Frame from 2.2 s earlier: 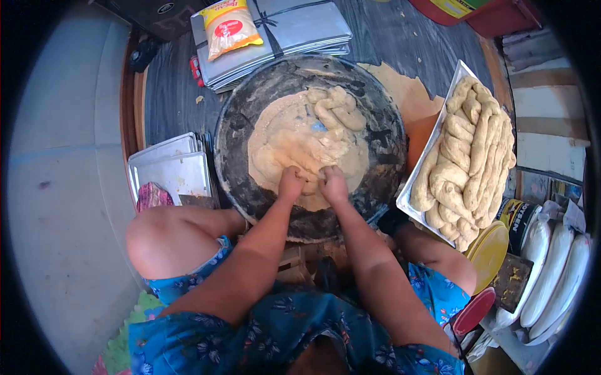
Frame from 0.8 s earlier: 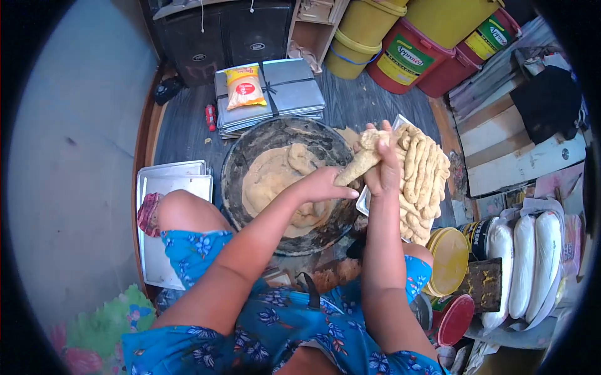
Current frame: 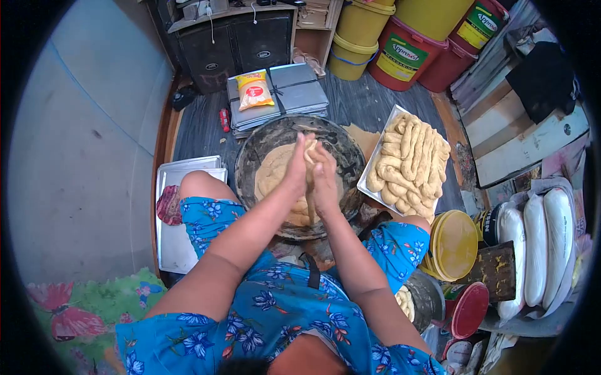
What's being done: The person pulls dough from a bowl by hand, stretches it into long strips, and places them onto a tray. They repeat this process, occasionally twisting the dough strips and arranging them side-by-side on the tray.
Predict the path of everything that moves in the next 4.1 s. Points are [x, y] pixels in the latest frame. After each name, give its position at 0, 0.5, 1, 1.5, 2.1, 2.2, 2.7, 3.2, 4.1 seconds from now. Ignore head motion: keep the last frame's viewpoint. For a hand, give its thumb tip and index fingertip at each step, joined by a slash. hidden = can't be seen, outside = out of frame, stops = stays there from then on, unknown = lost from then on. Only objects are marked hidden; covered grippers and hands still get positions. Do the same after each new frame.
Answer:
long smooth dough strip: [311, 157] [322, 194] [284, 112] [314, 117] [420, 170] [434, 170] [415, 164] [411, 159] [405, 161]
left hand: [298, 135]/[315, 138] [342, 166]/[346, 162] outside outside/[275, 4] [483, 126]/[477, 127] [482, 160]/[476, 156] [404, 160]/[396, 148] [392, 142]/[391, 141] [345, 134]/[342, 122]
right hand: [320, 165]/[321, 151] [337, 160]/[351, 144] [290, 211]/[294, 204] [403, 152]/[400, 148] [441, 174]/[447, 161] [457, 167]/[465, 151] [431, 186]/[437, 173] [444, 188]/[445, 184] [456, 168]/[458, 161]

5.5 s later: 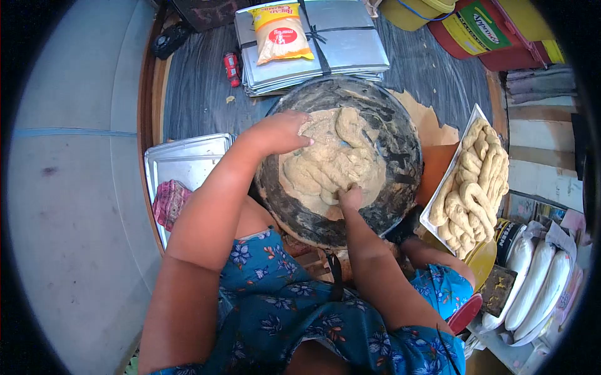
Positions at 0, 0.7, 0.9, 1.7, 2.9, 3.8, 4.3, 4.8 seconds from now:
rough stretched dough piece: [324, 167] [319, 155] [320, 158] [315, 161] [350, 165] [342, 159] [343, 170] [343, 160]
left hand: [310, 142]/[307, 118] [310, 142]/[305, 119] [311, 142]/[306, 119] [315, 146]/[311, 123] [308, 178]/[305, 171] [331, 180]/[327, 164] [317, 180]/[319, 170] [328, 181]/[327, 169]
right hand: [342, 190]/[349, 188] [305, 155]/[303, 150] [298, 166]/[296, 159] [317, 169]/[314, 158] [386, 166]/[389, 163] [334, 170]/[339, 166] [377, 161]/[375, 159] [340, 175]/[345, 166]

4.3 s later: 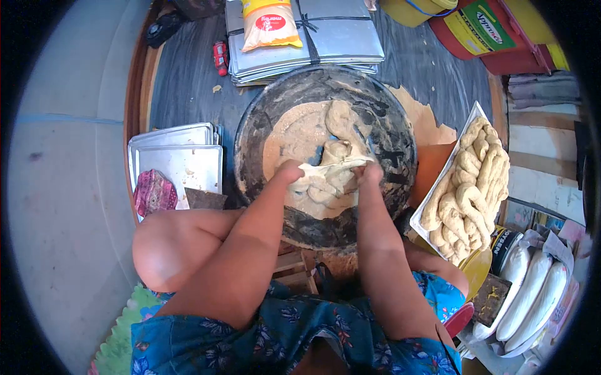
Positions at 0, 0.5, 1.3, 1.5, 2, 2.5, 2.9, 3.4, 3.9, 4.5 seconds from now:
rough stretched dough piece: [331, 166] [331, 155] [334, 162] [340, 163] [340, 154] [332, 160] [323, 168] [331, 160] [321, 151] [304, 137]
left hand: [303, 176]/[305, 165] [314, 177]/[314, 164] [314, 189]/[321, 179] [314, 190]/[319, 183] [352, 177]/[346, 172] [320, 161]/[321, 166] [315, 182]/[311, 186] [323, 163]/[311, 149] [317, 145]/[318, 147] [297, 106]/[299, 108]
right hand: [368, 159]/[366, 157] [327, 172]/[333, 162] [349, 166]/[353, 165] [373, 158]/[369, 159] [353, 157]/[351, 151] [329, 200]/[334, 176] [320, 208]/[323, 199] [313, 203]/[315, 190] [321, 170]/[325, 156] [326, 180]/[325, 168]

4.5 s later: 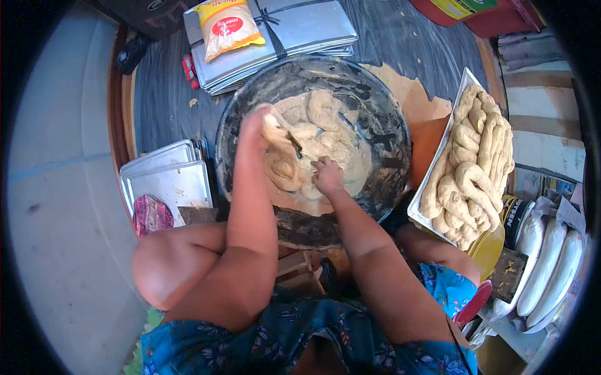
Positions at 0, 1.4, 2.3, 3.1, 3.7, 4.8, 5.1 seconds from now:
rough stretched dough piece: [284, 136] [319, 208] [289, 184] [292, 191] [297, 225] [332, 168] [339, 169]
left hand: [269, 106]/[273, 108] [303, 281]/[310, 263] [297, 186]/[294, 179] [290, 213]/[291, 192] [285, 247]/[277, 229] [303, 213]/[282, 197] [299, 178]/[280, 166]
right hand: [316, 176]/[314, 164] [317, 173]/[312, 169] [292, 189]/[289, 168] [288, 206]/[287, 188] [293, 245]/[295, 223] [364, 158]/[358, 154] [379, 173]/[379, 157]

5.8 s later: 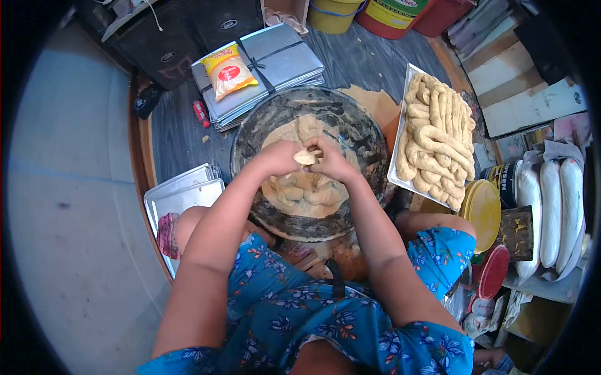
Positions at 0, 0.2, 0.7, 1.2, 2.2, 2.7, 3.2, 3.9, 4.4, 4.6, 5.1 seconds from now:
rough stretched dough piece: [305, 157] [300, 162] [318, 169] [322, 123] [367, 51] [322, 99] [242, 128] [244, 94] [252, 110] [257, 116] [262, 107]
left hand: [297, 171]/[297, 157] [285, 164]/[286, 153] [280, 164]/[280, 154] [272, 111]/[271, 99] [290, 204]/[287, 203] [308, 134]/[302, 132] [255, 132]/[241, 134] [242, 85]/[247, 103] [232, 78]/[262, 98] [240, 83]/[266, 102] [265, 90]/[274, 100]
right hand: [307, 170]/[306, 145] [310, 180]/[313, 164] [351, 183]/[349, 177] [362, 153]/[355, 144] [382, 22]/[368, 30] [321, 117]/[320, 109] [329, 214]/[336, 207] [299, 206]/[304, 210] [279, 174]/[274, 168] [263, 131]/[260, 119] [277, 70]/[276, 74]

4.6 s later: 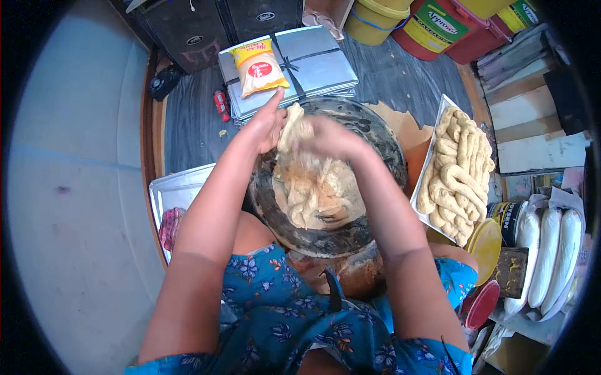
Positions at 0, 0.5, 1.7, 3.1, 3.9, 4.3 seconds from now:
rough stretched dough piece: [292, 128] [302, 122] [343, 144] [332, 125] [331, 117] [349, 105]
left hand: [281, 89]/[302, 114] [311, 106]/[318, 118] [312, 149]/[314, 131] [313, 142]/[325, 132] [351, 107]/[359, 94] [297, 70]/[359, 55]
right hand: [300, 148]/[297, 133] [325, 84]/[321, 87] [397, 121]/[381, 118] [363, 121]/[341, 115] [373, 116]/[376, 100] [306, 163]/[308, 160]

